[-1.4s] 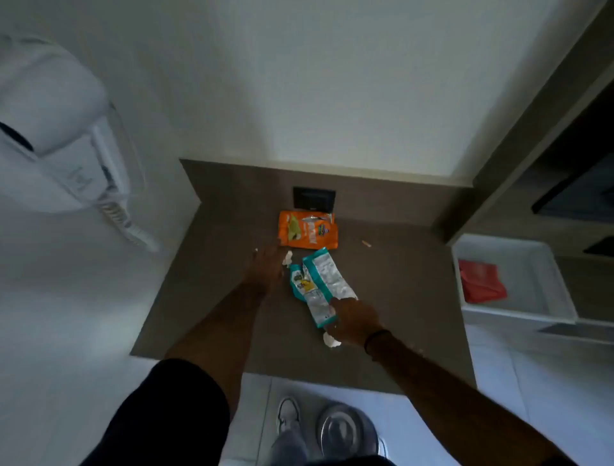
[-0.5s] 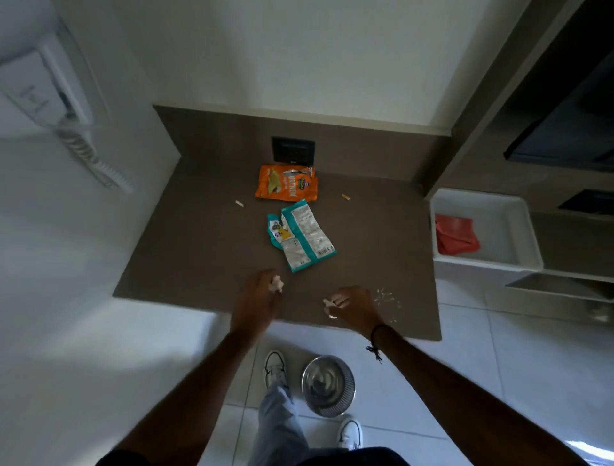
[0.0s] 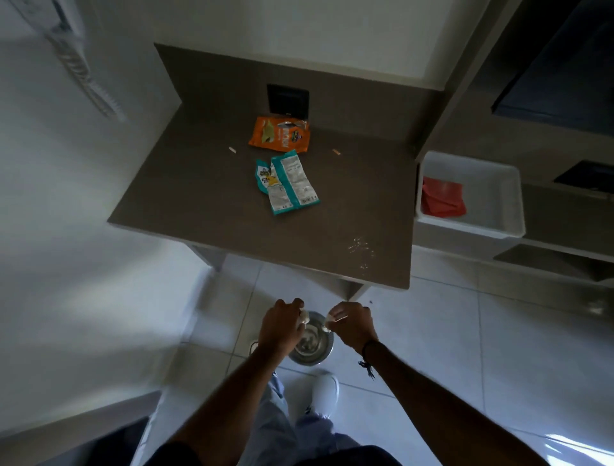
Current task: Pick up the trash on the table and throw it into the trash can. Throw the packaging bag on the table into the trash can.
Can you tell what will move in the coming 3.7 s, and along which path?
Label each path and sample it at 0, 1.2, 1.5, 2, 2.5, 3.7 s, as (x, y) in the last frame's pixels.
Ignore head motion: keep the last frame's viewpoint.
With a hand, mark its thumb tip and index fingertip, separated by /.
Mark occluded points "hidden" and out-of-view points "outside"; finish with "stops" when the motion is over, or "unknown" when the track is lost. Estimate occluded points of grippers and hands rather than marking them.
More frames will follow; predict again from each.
teal packaging bag: (287, 183) (284, 186) (279, 170) (277, 137) (295, 150) (306, 323)
orange packaging bag: (280, 134) (280, 134) (280, 134) (280, 134) (299, 133) (314, 308)
left hand: (305, 323)/(301, 306) (270, 177)/(260, 171) (266, 155)/(267, 149) (269, 138)/(274, 150) (268, 164)/(270, 171) (284, 243)/(273, 222)
right hand: (327, 329)/(329, 320) (295, 194)/(310, 184) (290, 172)/(298, 166) (293, 137)/(303, 138) (313, 163)/(315, 153) (324, 325)/(324, 319)

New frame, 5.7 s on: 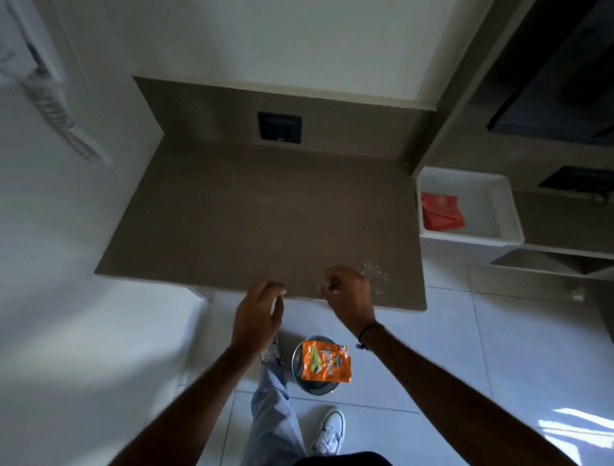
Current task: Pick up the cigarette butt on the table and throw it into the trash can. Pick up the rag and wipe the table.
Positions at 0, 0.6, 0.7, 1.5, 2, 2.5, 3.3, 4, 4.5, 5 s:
red rag: (441, 211) (441, 211) (441, 211) (441, 211) (441, 211) (442, 210) (395, 223) stops
left hand: (279, 304)/(286, 298) (296, 354)/(297, 337) (294, 354)/(297, 338) (325, 294)/(309, 247) (405, 235)/(398, 202) (436, 209)/(444, 181) (391, 212)/(381, 203) (311, 345)/(313, 343) (297, 371)/(292, 370) (292, 372)/(288, 372)
right hand: (325, 295)/(327, 288) (349, 346)/(345, 345) (348, 349)/(344, 350) (344, 289)/(371, 244) (436, 228)/(463, 203) (442, 209)/(458, 205) (407, 220)/(415, 219) (352, 337)/(357, 338) (340, 358)/(343, 354) (348, 369)/(350, 374)

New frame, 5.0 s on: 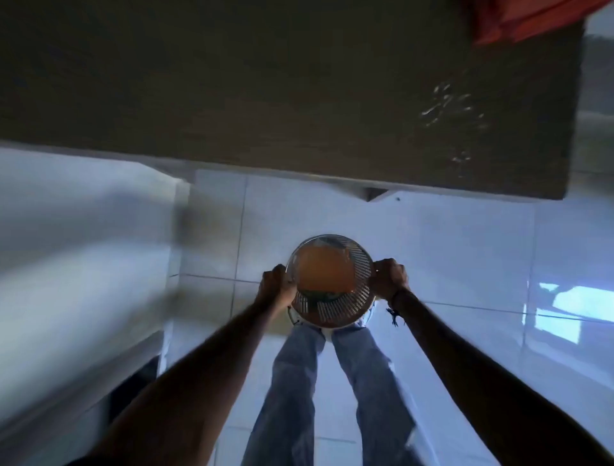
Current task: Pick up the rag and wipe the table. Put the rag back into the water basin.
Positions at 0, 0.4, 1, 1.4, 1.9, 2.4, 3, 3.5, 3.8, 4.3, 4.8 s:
red rag: (528, 17) (528, 17) outside (473, 27) (394, 167) (464, 116) (401, 106) (421, 106) stops
round mesh trash can: (331, 281) (341, 312) (357, 271) (360, 262) (352, 258) (348, 259) (327, 258) (327, 263) (324, 261) (322, 261) (327, 260)
left hand: (289, 282)/(284, 280) (277, 308)/(268, 304) (308, 268)/(303, 283) (314, 261)/(308, 270) (306, 269)/(294, 270) (293, 281)/(284, 279) (267, 279)/(257, 278) (280, 268)/(278, 277) (293, 270)/(290, 270) (295, 283)/(294, 276) (300, 271)/(312, 262)
right hand: (368, 280)/(369, 285) (420, 299)/(413, 289) (544, 18)/outside (502, 48)/outside (412, 206)/(400, 140) (482, 107)/(470, 122) (451, 71)/(438, 94) (379, 266)/(376, 263) (355, 258)/(355, 260) (343, 267)/(344, 267) (398, 244)/(408, 249)

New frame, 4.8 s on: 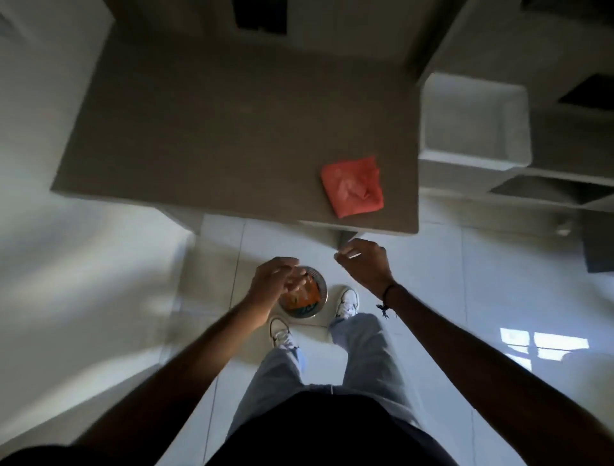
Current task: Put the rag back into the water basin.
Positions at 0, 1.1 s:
red rag: (352, 186) (441, 130)
left hand: (294, 268)/(300, 263) (443, 124)/(447, 109)
right hand: (340, 252)/(345, 255) (460, 119)/(464, 124)

